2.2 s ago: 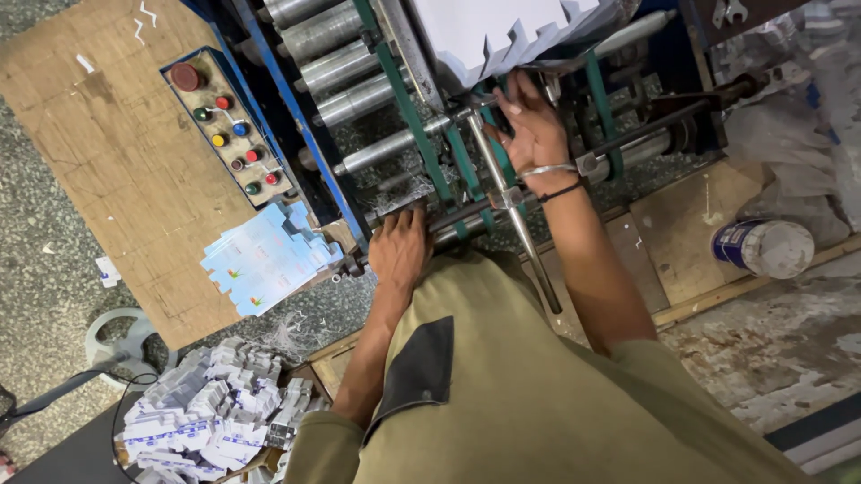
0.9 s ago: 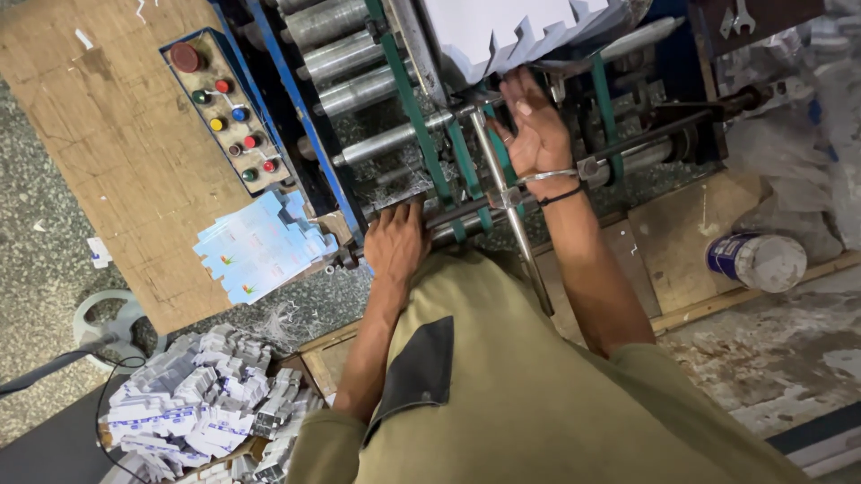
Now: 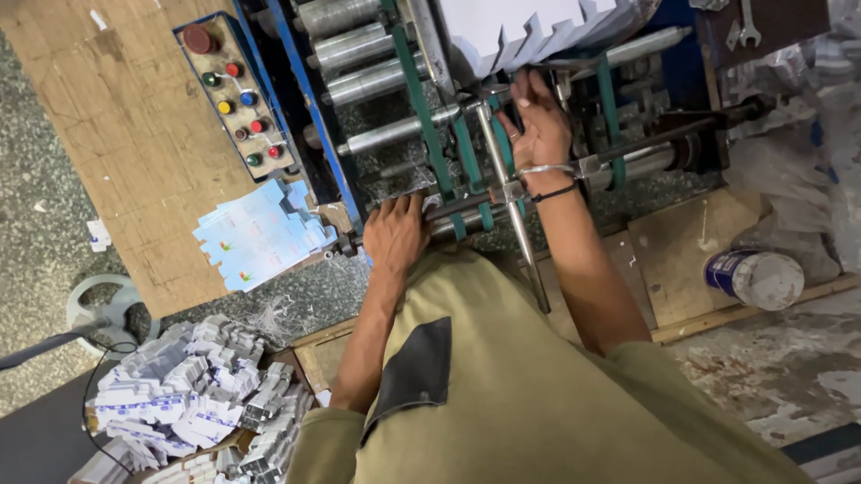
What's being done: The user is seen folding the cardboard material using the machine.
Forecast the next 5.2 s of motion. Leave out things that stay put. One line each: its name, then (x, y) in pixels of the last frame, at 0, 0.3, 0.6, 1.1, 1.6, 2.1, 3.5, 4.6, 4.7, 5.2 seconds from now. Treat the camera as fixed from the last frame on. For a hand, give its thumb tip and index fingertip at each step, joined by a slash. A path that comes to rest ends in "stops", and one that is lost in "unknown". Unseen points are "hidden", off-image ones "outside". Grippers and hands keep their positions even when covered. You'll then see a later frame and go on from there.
stack of light blue and white carton blanks: (261, 234) (261, 234) (261, 234) (261, 234) (261, 234) (261, 234) (261, 234) (280, 222) stops
left hand: (431, 218)/(420, 198) (426, 219)/(419, 196) (431, 213)/(418, 202) (428, 216)/(418, 197) (428, 216)/(418, 197) (426, 216)/(417, 198) (425, 223)/(408, 190) (290, 245)/(293, 255) (285, 243)/(285, 262) (288, 234)/(293, 258)
right hand: (526, 105)/(532, 70) (528, 93)/(520, 68) (533, 98)/(523, 64) (532, 104)/(530, 61) (474, 174)/(483, 128) (485, 165)/(473, 141) (480, 159)/(471, 139) (286, 239)/(280, 233) (281, 237)/(274, 231) (278, 234)/(269, 227)

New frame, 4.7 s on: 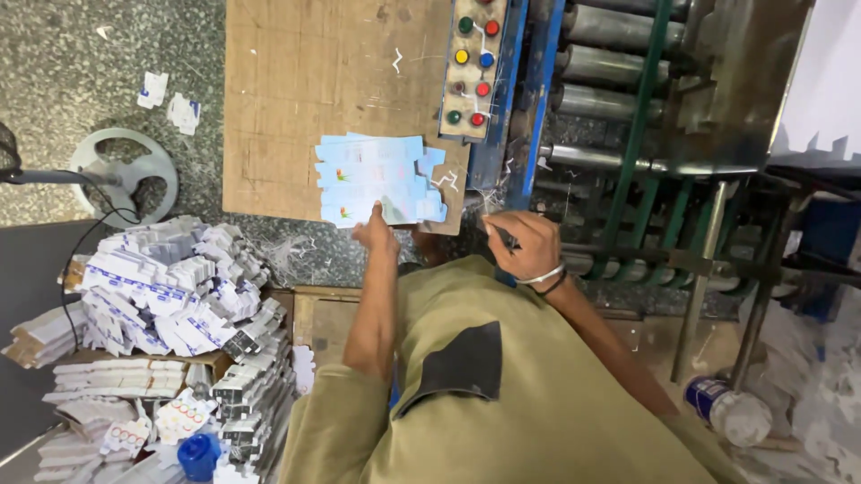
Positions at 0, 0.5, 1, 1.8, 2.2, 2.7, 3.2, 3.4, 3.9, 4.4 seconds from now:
left hand: (379, 202)/(363, 218) (387, 196)/(373, 218) (399, 191)/(399, 189) (392, 197)/(397, 201) (403, 194)/(406, 193) (400, 192)/(402, 198) (398, 191)/(405, 189) (397, 191)/(406, 187) (390, 188)/(401, 186) (385, 188)/(395, 185)

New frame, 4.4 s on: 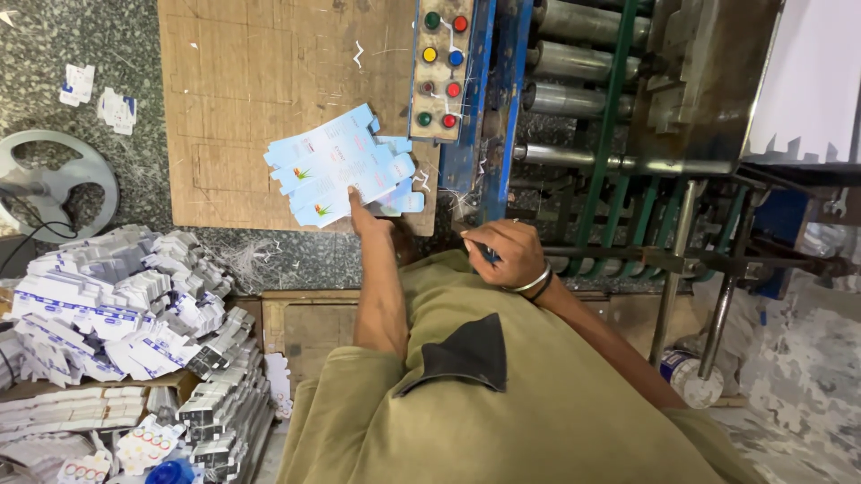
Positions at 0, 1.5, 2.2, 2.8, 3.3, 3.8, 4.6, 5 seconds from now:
stack of light blue and white carton blanks: (339, 165) (337, 167) (332, 162) (362, 152) (476, 190) (525, 108) (518, 152) (511, 149)
left hand: (349, 187)/(359, 183) (350, 165)/(337, 137) (353, 159)/(335, 147) (345, 176)/(330, 161) (486, 245)/(495, 243) (446, 179)/(417, 118) (464, 182)/(452, 139) (460, 173)/(448, 124)
right hand: (467, 243)/(467, 235) (473, 244)/(473, 236) (472, 245)/(470, 234) (495, 188)/(459, 180) (559, 171)/(504, 162) (568, 168)/(592, 87) (612, 159)/(591, 128) (594, 162)/(570, 134)

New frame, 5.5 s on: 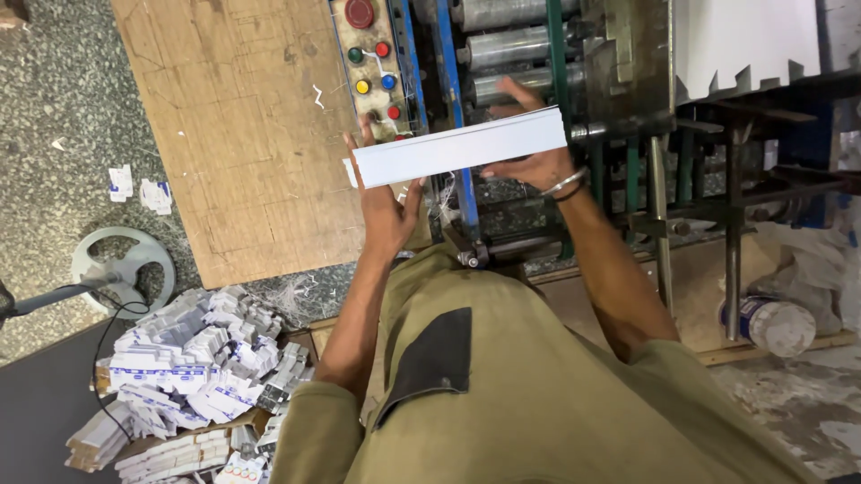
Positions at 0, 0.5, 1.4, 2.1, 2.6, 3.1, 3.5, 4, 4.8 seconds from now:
stack of light blue and white carton blanks: (459, 148) (459, 144) (454, 143) (459, 140) (517, 174) (586, 185) (650, 194) (726, 159) (743, 52)
left hand: (417, 177)/(402, 143) (414, 176)/(385, 139) (414, 169)/(376, 123) (390, 176)/(361, 139) (417, 222)/(406, 160) (500, 214)/(477, 162) (585, 193)/(552, 132) (535, 169)/(524, 137) (527, 247)/(529, 210)
right hand: (486, 174)/(504, 90) (482, 170)/(524, 72) (480, 169)/(479, 123) (479, 162)/(502, 128) (561, 221)/(570, 159) (613, 260)/(618, 225) (656, 271)/(663, 234) (759, 247)/(729, 195) (774, 64)/(743, 63)

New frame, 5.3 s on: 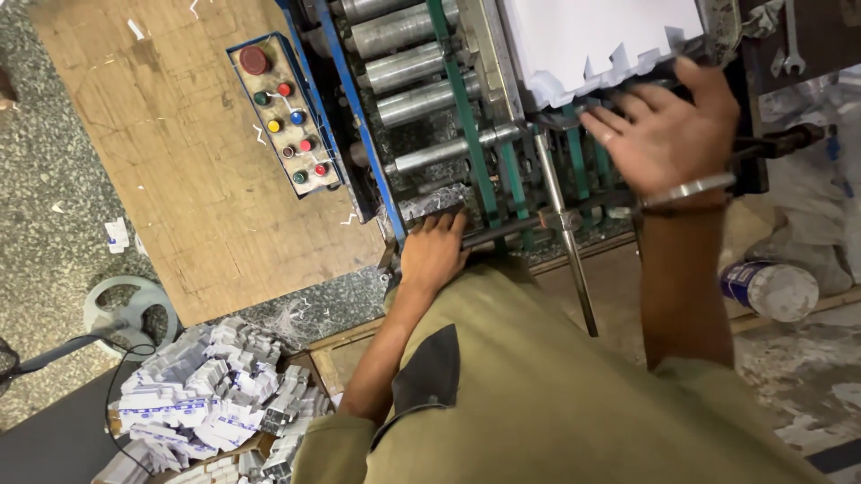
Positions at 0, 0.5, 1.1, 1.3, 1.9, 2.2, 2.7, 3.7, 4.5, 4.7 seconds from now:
right hand: (686, 65)/(637, 76) (578, 105)/(600, 74) (595, 72)/(604, 80) (598, 71)/(607, 80) (589, 73)/(603, 74) (595, 68)/(604, 77) (596, 60)/(609, 77) (591, 69)/(597, 88) (560, 122)/(570, 87) (565, 119)/(575, 85)

